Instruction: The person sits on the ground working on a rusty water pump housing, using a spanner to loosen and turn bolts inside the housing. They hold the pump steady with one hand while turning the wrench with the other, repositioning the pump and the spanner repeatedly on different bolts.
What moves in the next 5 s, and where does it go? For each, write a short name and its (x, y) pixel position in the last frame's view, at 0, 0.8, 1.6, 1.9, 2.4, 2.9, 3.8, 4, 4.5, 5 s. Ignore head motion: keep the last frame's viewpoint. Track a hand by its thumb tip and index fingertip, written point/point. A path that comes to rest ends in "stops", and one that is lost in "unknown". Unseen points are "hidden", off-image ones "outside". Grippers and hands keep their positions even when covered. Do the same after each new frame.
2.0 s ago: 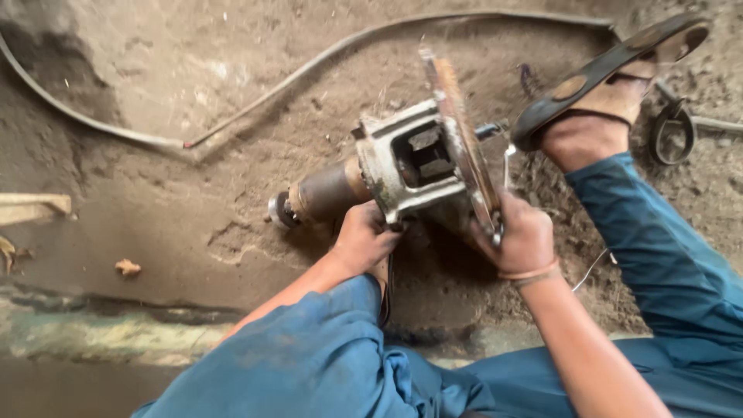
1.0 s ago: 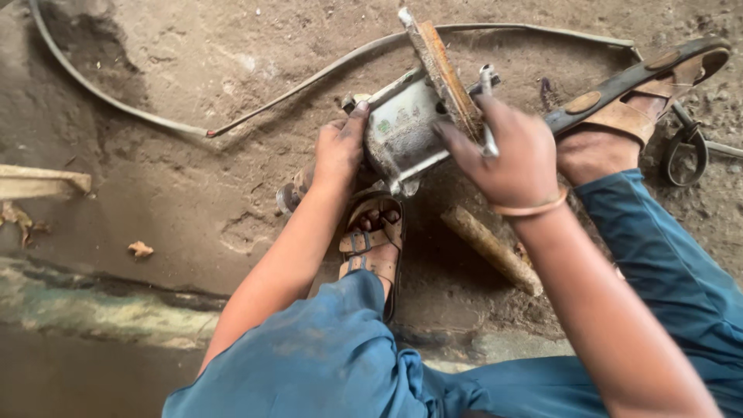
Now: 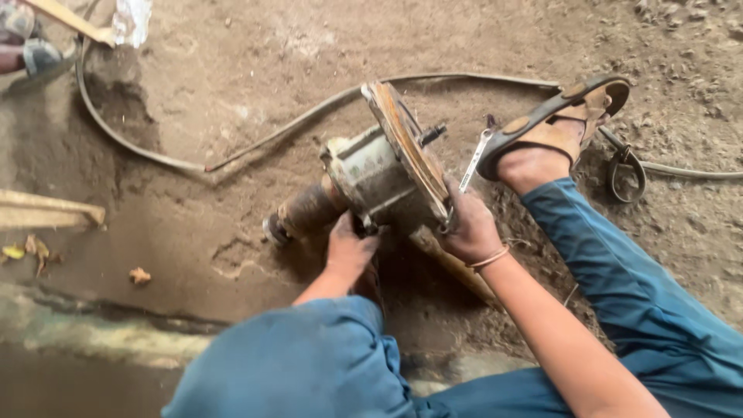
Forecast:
rusty water pump housing with rotor shaft: (377, 172) (367, 203) (360, 168) (368, 173) (374, 170) (375, 173) (368, 179) (374, 174) (381, 168) (380, 188)
silver ring spanner: (467, 180) (449, 208) (415, 154) (463, 277) (393, 226) (386, 214) (393, 237) (389, 222) (379, 223) (343, 137)
left hand: (379, 232)/(363, 212) (360, 239)/(361, 222) (323, 163)/(296, 140) (332, 170)/(332, 152) (335, 163)/(338, 150) (333, 165)/(334, 150) (334, 177)/(329, 156) (348, 177)/(340, 148) (359, 162)/(353, 147) (351, 145)/(365, 153)
right hand: (439, 216)/(447, 178) (405, 239)/(429, 233) (394, 151)/(406, 130) (450, 296)/(457, 249) (399, 239)/(397, 224) (395, 229)/(381, 214) (397, 256)/(389, 245) (385, 226)/(380, 222) (377, 228)/(373, 224) (338, 146)/(343, 149)

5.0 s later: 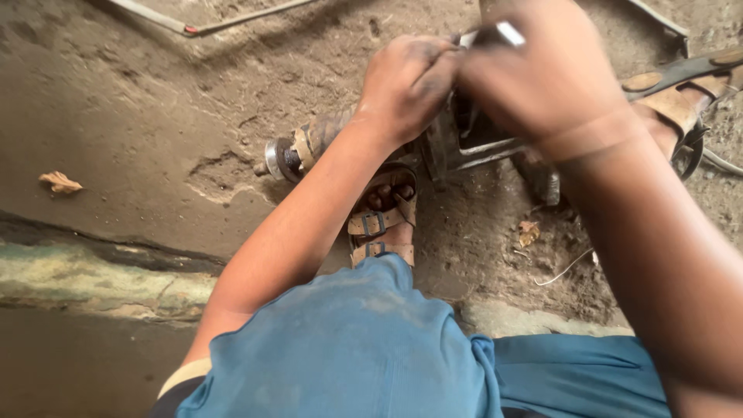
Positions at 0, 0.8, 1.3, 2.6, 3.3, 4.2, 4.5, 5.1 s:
rusty water pump housing with rotor shaft: (464, 122) (491, 82) (498, 78) (488, 95) (466, 109) (463, 106) (470, 106) (487, 100)
silver ring spanner: (490, 46) (543, 126) (516, 183) (549, 100) (506, 197) (494, 196) (514, 192) (515, 190)
left hand: (446, 50)/(449, 64) (440, 5)/(445, 7) (465, 90)/(467, 42) (465, 40)/(465, 63) (437, 44)/(450, 41) (425, 36)/(450, 41) (427, 43)/(445, 43) (452, 43)/(465, 52)
right hand: (479, 60)/(475, 65) (505, 110)/(502, 102) (505, 178)/(493, 150) (523, 91)/(521, 111) (494, 204)/(475, 180) (488, 205)/(472, 182) (504, 200)/(487, 180) (503, 189)/(484, 176)

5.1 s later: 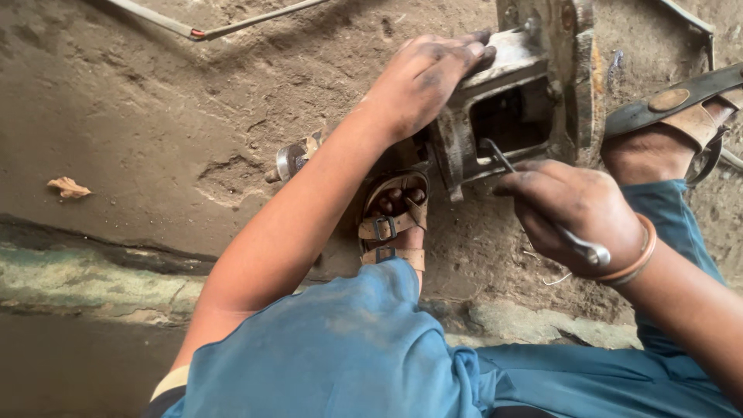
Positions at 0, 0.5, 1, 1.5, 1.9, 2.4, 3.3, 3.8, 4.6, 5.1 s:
rusty water pump housing with rotor shaft: (509, 107) (510, 100) (450, 125) (442, 93) (473, 109) (479, 110) (484, 111) (487, 109) (499, 108) (506, 106)
silver ring spanner: (536, 203) (544, 174) (440, 33) (494, 166) (512, 207) (508, 206) (521, 192) (523, 201) (475, 88) (543, 200)
left hand: (474, 47)/(486, 54) (478, 42)/(488, 68) (427, 60)/(442, 36) (423, 36)/(433, 36) (435, 46)/(453, 60) (433, 58)/(446, 67) (445, 48)/(462, 65) (449, 44)/(460, 55) (451, 27)/(484, 56) (463, 29)/(485, 58)
right hand: (523, 202)/(504, 188) (510, 148)/(498, 146) (439, 50)/(444, 59) (485, 167)/(487, 142) (505, 218)/(489, 191) (501, 221)/(480, 192) (503, 191)/(493, 167) (512, 212)/(495, 190) (457, 95)/(459, 93) (533, 207)/(519, 193)

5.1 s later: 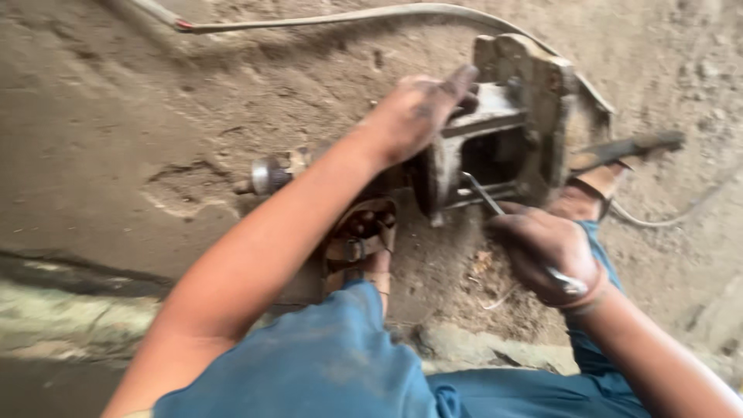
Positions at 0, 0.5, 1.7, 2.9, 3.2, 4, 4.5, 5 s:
rusty water pump housing with rotor shaft: (488, 145) (488, 146) (482, 147) (481, 148) (479, 137) (465, 145) (444, 146) (431, 147)
silver ring spanner: (517, 232) (512, 232) (500, 241) (442, 95) (520, 184) (518, 258) (497, 299) (499, 291)
left hand: (466, 72)/(467, 101) (465, 78)/(470, 109) (452, 76)/(457, 110) (439, 72)/(451, 104) (419, 63)/(463, 100) (377, 185)/(358, 115) (381, 219)/(388, 114) (361, 199)/(423, 159)
right hand: (507, 238)/(496, 224) (496, 213)/(482, 212) (493, 248)/(478, 236) (438, 116)/(433, 118) (494, 168)/(482, 153) (505, 245)/(509, 226) (486, 296)/(496, 271) (483, 289)/(498, 260)

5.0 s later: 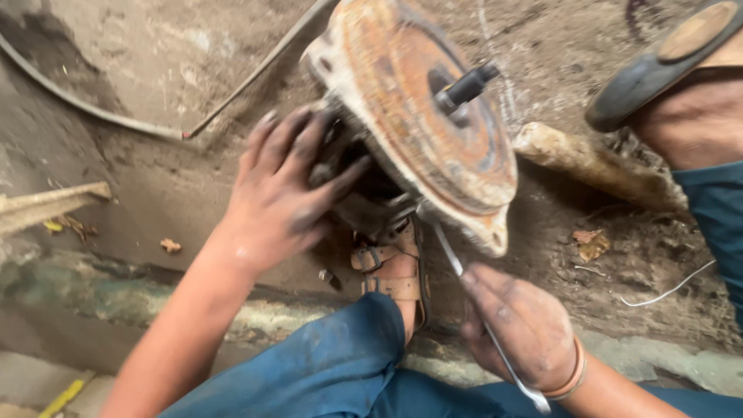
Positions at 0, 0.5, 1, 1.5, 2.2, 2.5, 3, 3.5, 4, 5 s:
rusty water pump housing with rotor shaft: (389, 139) (420, 132) (424, 129) (432, 129) (422, 104) (428, 117) (426, 121) (409, 95) (417, 125) (429, 125)
silver ring spanner: (482, 313) (440, 273) (451, 268) (459, 271) (459, 187) (459, 259) (474, 261) (352, 177) (473, 257) (500, 240)
left hand: (323, 221)/(363, 165) (369, 193)/(385, 174) (387, 178)/(406, 168) (408, 177)/(415, 166) (409, 181)/(425, 161) (401, 174)/(402, 170) (397, 178)/(405, 169) (405, 184)/(419, 177) (392, 183)/(398, 167) (396, 178)/(410, 166)
right hand: (473, 307)/(466, 274) (430, 262)/(418, 232) (437, 250)/(415, 231) (456, 264)/(429, 242) (415, 174)/(433, 192) (455, 268)/(427, 239) (473, 267)/(440, 242) (327, 185)/(329, 172) (465, 266)/(436, 237) (481, 238)/(456, 219)

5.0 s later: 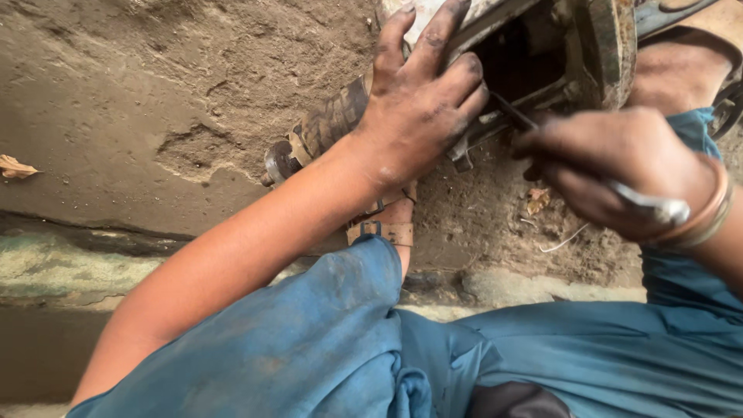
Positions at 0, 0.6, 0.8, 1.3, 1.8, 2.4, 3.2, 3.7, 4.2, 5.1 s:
rusty water pump housing with rotor shaft: (511, 46) (513, 42) (522, 37) (526, 32) outside (480, 14) (486, 48) (489, 53) (489, 50) (485, 45)
silver ring spanner: (580, 163) (568, 172) (568, 173) (581, 150) (519, 15) (534, 67) (554, 178) (567, 187) (550, 184) (544, 177)
left hand: (450, 101)/(465, 90) (463, 94)/(471, 91) (465, 97)/(467, 91) (463, 83)/(472, 91) (489, 96)/(490, 40) (425, 121)/(472, 70) (443, 119)/(440, 109) (441, 99)/(443, 93) (444, 93)/(445, 86) (451, 123)/(472, 95)
right hand: (557, 161)/(528, 145) (551, 184)/(528, 159) (552, 185)/(526, 156) (539, 134)/(513, 122) (492, 21)/(478, 30) (496, 80)/(506, 72) (533, 178)/(533, 141) (539, 162)/(534, 132) (540, 196)/(522, 157) (512, 163)/(503, 133)

